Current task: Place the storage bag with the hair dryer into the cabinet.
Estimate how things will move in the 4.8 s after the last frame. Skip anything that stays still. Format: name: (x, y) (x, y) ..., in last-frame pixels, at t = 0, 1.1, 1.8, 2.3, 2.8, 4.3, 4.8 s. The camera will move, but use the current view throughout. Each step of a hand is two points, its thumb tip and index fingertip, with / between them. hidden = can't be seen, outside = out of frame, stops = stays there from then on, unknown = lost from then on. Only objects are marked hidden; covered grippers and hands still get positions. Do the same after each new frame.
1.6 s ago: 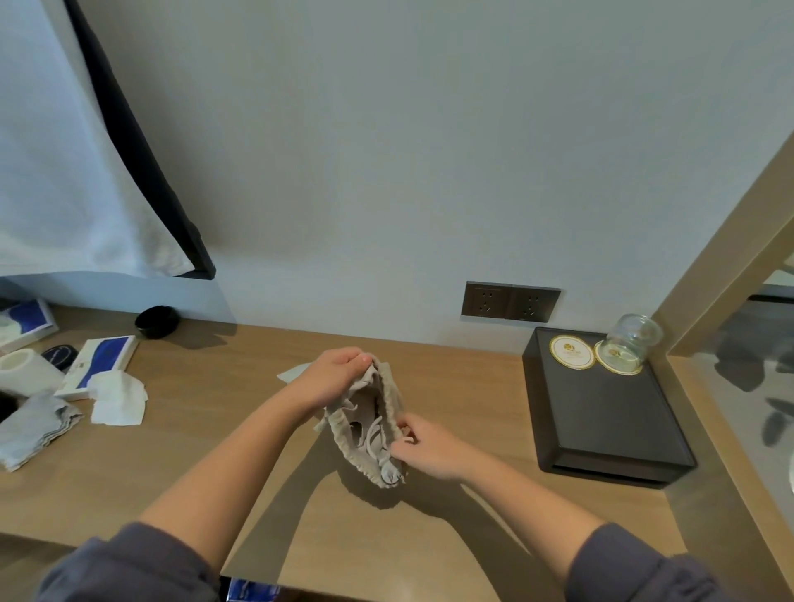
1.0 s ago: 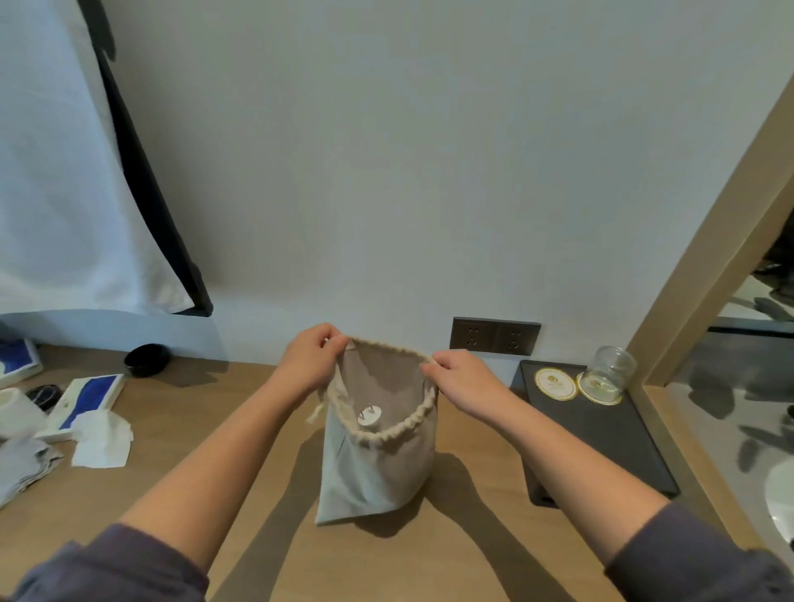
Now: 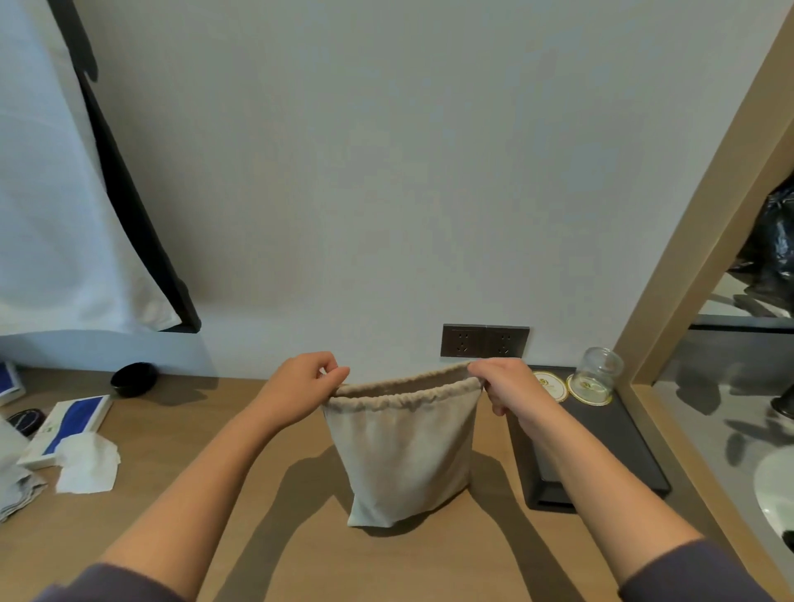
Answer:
beige drawstring hair dryer bag: (402, 449) (409, 450) (404, 473) (408, 464) (422, 470) (427, 471) (431, 478)
left hand: (346, 367)/(331, 387) (311, 375)/(289, 414) (382, 409)/(338, 425) (385, 384)/(362, 408) (398, 384)/(372, 409) (410, 381)/(386, 408) (398, 374)/(386, 407)
right hand: (474, 371)/(479, 381) (525, 340)/(524, 342) (422, 416)/(467, 420) (430, 415)/(447, 436) (466, 395)/(494, 403) (474, 371)/(474, 399) (473, 369)/(475, 392)

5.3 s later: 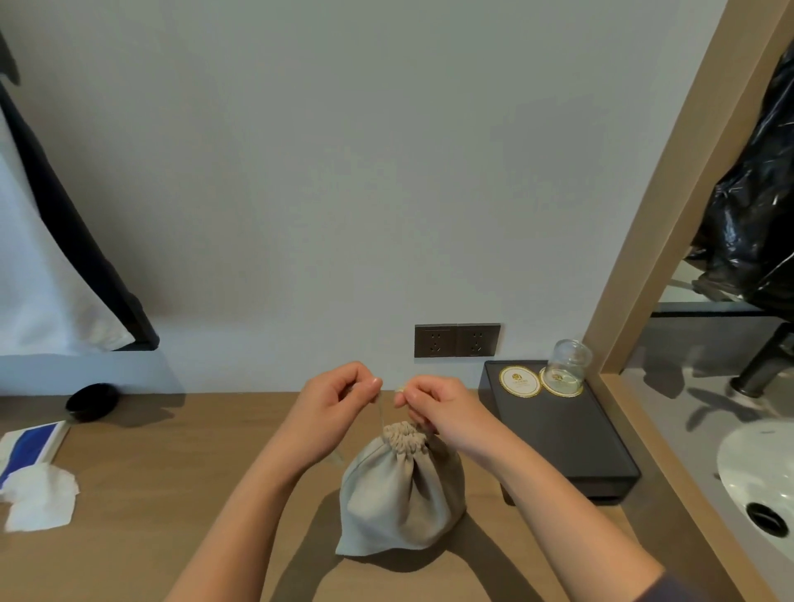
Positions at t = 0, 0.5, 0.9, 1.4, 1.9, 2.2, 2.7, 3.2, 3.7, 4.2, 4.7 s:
left hand: (381, 380)/(373, 402) (400, 363)/(400, 369) (391, 410)/(394, 409) (393, 403)/(391, 406) (399, 427)/(403, 412) (404, 413)/(405, 414) (395, 402)/(404, 407) (409, 399)/(411, 420) (379, 393)/(378, 421) (359, 399)/(356, 427) (399, 391)/(392, 399)
right hand: (409, 388)/(396, 408) (397, 391)/(384, 426) (398, 385)/(385, 421) (403, 388)/(397, 419) (409, 394)/(402, 412) (411, 409)/(403, 406) (415, 398)/(424, 403) (416, 403)/(420, 408) (415, 410)/(420, 421) (434, 422)/(434, 428) (415, 393)/(404, 412)

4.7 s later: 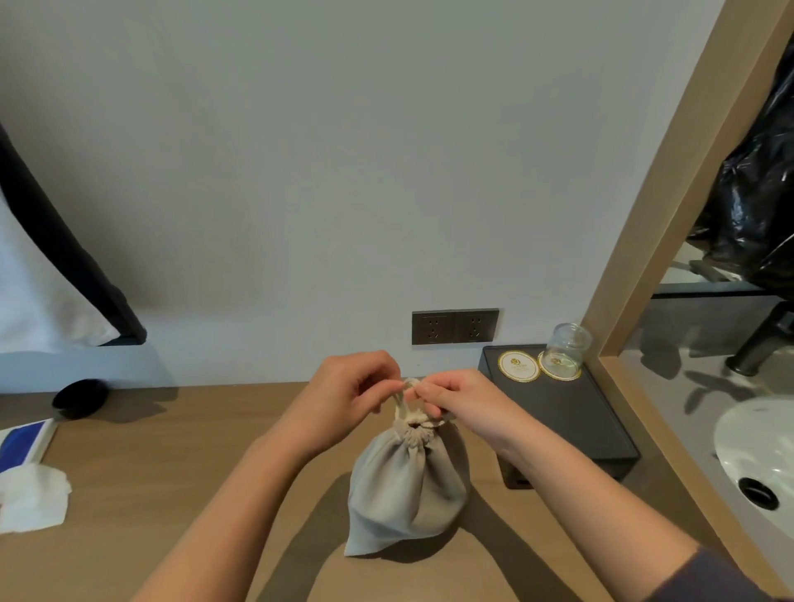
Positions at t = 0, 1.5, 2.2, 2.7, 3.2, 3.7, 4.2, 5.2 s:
beige drawstring hair dryer bag: (407, 489) (403, 487) (406, 491) (418, 499) (438, 504) (445, 512) (413, 494) (411, 496)
left hand: (400, 382)/(393, 390) (395, 414)/(380, 441) (417, 404)/(420, 406) (415, 402)/(422, 411) (432, 417)/(437, 410) (439, 417)/(436, 418) (407, 403)/(409, 402) (399, 408)/(408, 402)
right hand: (416, 383)/(406, 403) (411, 387)/(402, 400) (417, 408)/(415, 398) (431, 398)/(430, 395) (438, 404)/(436, 400) (445, 405)/(442, 399) (443, 415)/(449, 421) (436, 430)/(463, 457)

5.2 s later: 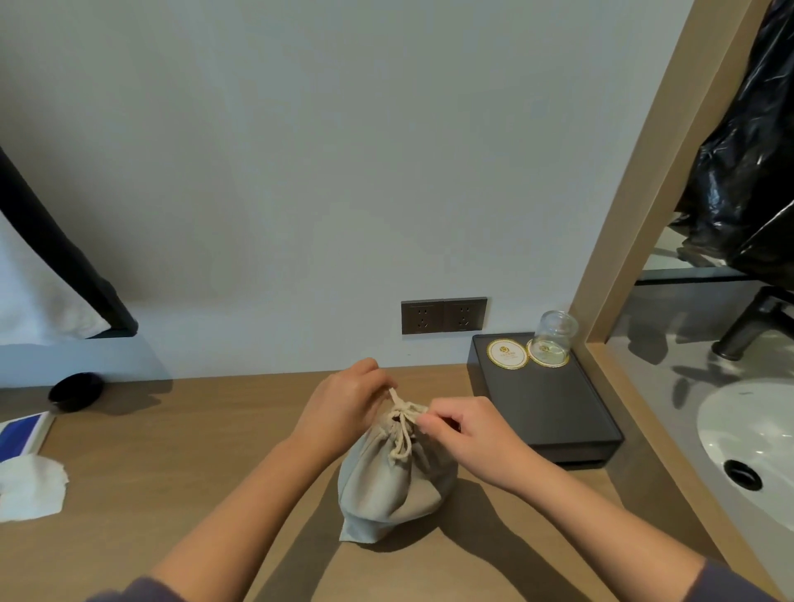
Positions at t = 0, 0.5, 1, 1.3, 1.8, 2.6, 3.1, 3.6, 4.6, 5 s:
beige drawstring hair dryer bag: (395, 477) (408, 495) (418, 456) (423, 457) (412, 455) (411, 485) (417, 520) outside outside outside
left hand: (384, 394)/(393, 387) (412, 456)/(403, 427) (412, 427)/(412, 394) (416, 464)/(426, 430) (393, 521)/(401, 493) (380, 450)/(373, 485) (404, 499)/(387, 487) outside outside outside
right hand: (419, 413)/(445, 438) (410, 404)/(429, 428) (455, 402)/(437, 477) (434, 454)/(424, 472) (439, 478)/(429, 476) (431, 447)/(446, 454) (431, 481)/(438, 467) outside outside outside

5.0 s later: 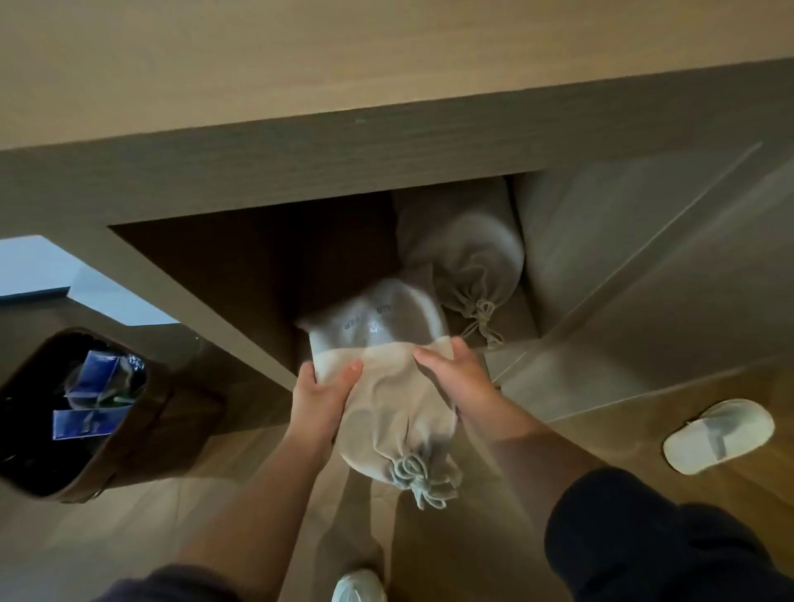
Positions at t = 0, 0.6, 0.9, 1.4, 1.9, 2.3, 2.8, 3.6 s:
beige drawstring hair dryer bag: (390, 381) (388, 346) (382, 335) (367, 292) (360, 284) (348, 261) (348, 250) (348, 247)
plain beige drawstring bag: (462, 246) (462, 246) (462, 246) (462, 244) (462, 249) (469, 261) (460, 249) (460, 245)
left hand: (361, 361)/(342, 361) (362, 355)/(323, 330) (385, 401)/(382, 355) (407, 367)/(394, 322) (394, 362)/(390, 317) (384, 321)/(370, 289) (385, 310)/(375, 283) (385, 341)/(372, 294)
right hand: (416, 347)/(425, 347) (421, 374)/(423, 346) (416, 367)/(416, 353) (457, 340)/(448, 305) (469, 340)/(459, 310) (483, 349)/(472, 318) (451, 319)/(447, 281) (456, 338)/(448, 295)

